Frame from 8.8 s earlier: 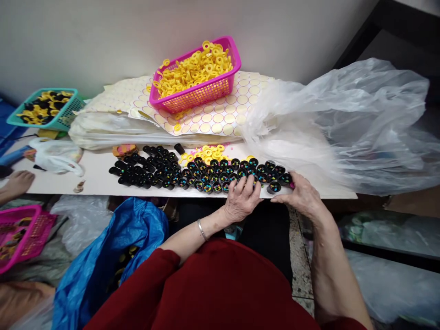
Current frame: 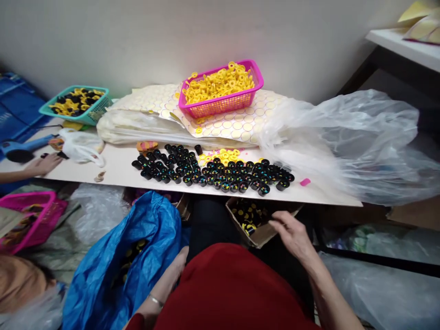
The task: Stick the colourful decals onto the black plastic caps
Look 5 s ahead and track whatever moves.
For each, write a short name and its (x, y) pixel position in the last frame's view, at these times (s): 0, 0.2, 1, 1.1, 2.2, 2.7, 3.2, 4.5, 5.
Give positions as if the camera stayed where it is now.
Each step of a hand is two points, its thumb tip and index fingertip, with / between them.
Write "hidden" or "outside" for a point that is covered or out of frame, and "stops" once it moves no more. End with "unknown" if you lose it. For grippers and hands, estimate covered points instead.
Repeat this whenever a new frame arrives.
small pink plastic piece: (305, 182) (305, 182) (300, 180) (300, 181) (300, 178) (300, 176) hidden (292, 171) (292, 171)
yellow plastic ring with stem: hidden hidden hidden hidden hidden hidden hidden (284, 182) (297, 187)
right hand: (270, 219)/(268, 218) (296, 192)/(297, 190) (297, 182)/(300, 184) (297, 182)/(301, 184) (299, 181)/(302, 178) (304, 165)/(301, 162) (292, 166)/(289, 168) (281, 182)/(285, 174) (293, 186)/(294, 184)

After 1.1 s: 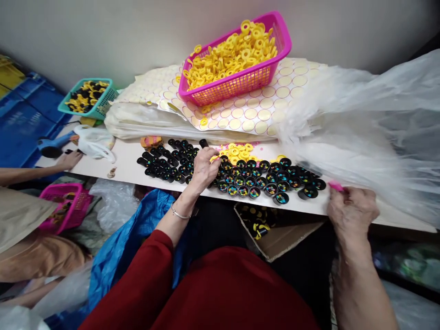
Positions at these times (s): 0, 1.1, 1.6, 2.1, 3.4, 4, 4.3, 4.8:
small pink plastic piece: (336, 187) (336, 185) (336, 181) hidden (326, 175) stops
yellow plastic ring with stem: hidden hidden hidden hidden (313, 197) (330, 195) stops
right hand: (331, 188)/(336, 190) (335, 188)/(340, 185) (345, 166)/(341, 161) (326, 169)/(321, 170) (308, 198)/(316, 186) (325, 194)/(325, 190) (337, 201)/(338, 196) (331, 213)/(331, 208)

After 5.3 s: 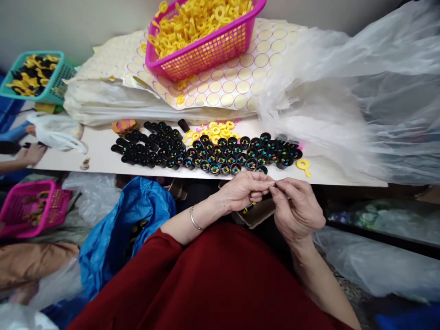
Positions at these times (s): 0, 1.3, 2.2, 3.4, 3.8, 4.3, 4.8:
yellow plastic ring with stem: (303, 165) (303, 165) (303, 165) (270, 173) stops
black plastic cap: (261, 171) (262, 172) (266, 171) (269, 177) hidden hidden hidden
left hand: (281, 186)/(271, 187) (262, 178)/(260, 178) (265, 176)/(258, 177) (262, 180)/(261, 179) (266, 170)/(267, 180) (267, 168)/(267, 171) (270, 165)/(268, 169)
right hand: (274, 186)/(271, 182) (264, 169)/(264, 176) (275, 169)/(274, 172) (266, 176)/(268, 173) (267, 177)/(267, 172) (271, 163)/(265, 170) (268, 162)/(266, 172)

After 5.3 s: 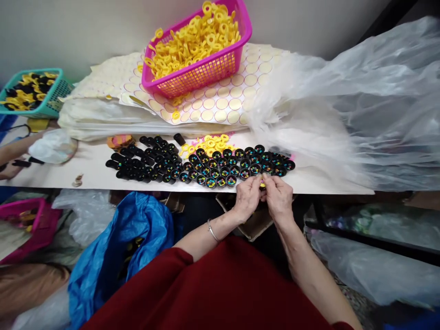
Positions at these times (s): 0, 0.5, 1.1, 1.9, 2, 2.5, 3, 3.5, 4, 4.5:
yellow plastic ring with stem: (263, 184) (261, 187) (291, 246) (270, 244) (262, 237) (263, 237) (264, 237) (264, 230) (248, 216) hidden
black plastic cap: hidden hidden hidden (262, 234) (255, 229) (257, 230) (259, 232) (257, 227) (245, 217) hidden
left hand: (261, 175)/(262, 187) (259, 176)/(262, 187) (292, 243)/(289, 224) (280, 255)/(279, 228) (271, 250)/(272, 223) (272, 246)/(275, 227) (274, 246)/(277, 231) (269, 239)/(269, 228) (261, 227)/(257, 219) (216, 195)/(214, 194)
right hand: (262, 173)/(260, 183) (261, 174)/(260, 183) (292, 235)/(284, 226) (284, 242)/(269, 225) (286, 243)/(268, 219) (263, 238)/(258, 215) (267, 235)/(260, 217) (255, 230)/(255, 214) (244, 221)/(241, 209) (242, 202)/(243, 200)

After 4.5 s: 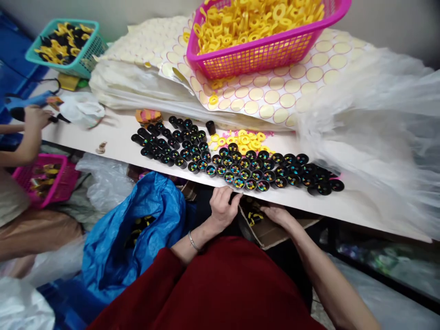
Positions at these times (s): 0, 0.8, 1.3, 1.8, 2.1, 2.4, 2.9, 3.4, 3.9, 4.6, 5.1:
yellow plastic ring with stem: hidden hidden hidden (239, 167) (235, 167) (232, 169) (247, 201) (279, 211) (251, 217) (240, 197) (238, 195)
left hand: (241, 194)/(237, 192) (242, 187)/(237, 184) (240, 188)/(233, 183) (245, 169)/(239, 160) (240, 169)/(234, 162) (237, 169)/(231, 163) (249, 203)/(250, 194) (280, 213)/(283, 206) (257, 216)/(253, 210) (240, 198)/(241, 180) (240, 196)/(240, 183)
right hand: (262, 205)/(262, 203) (263, 144)/(266, 144) (262, 135)/(269, 133) (239, 158)/(243, 159) (278, 136)/(273, 136) (274, 136)/(270, 136) (291, 192)/(291, 197) (305, 195)/(295, 193) (282, 192)/(275, 192) (240, 180)/(242, 184) (241, 180)/(240, 182)

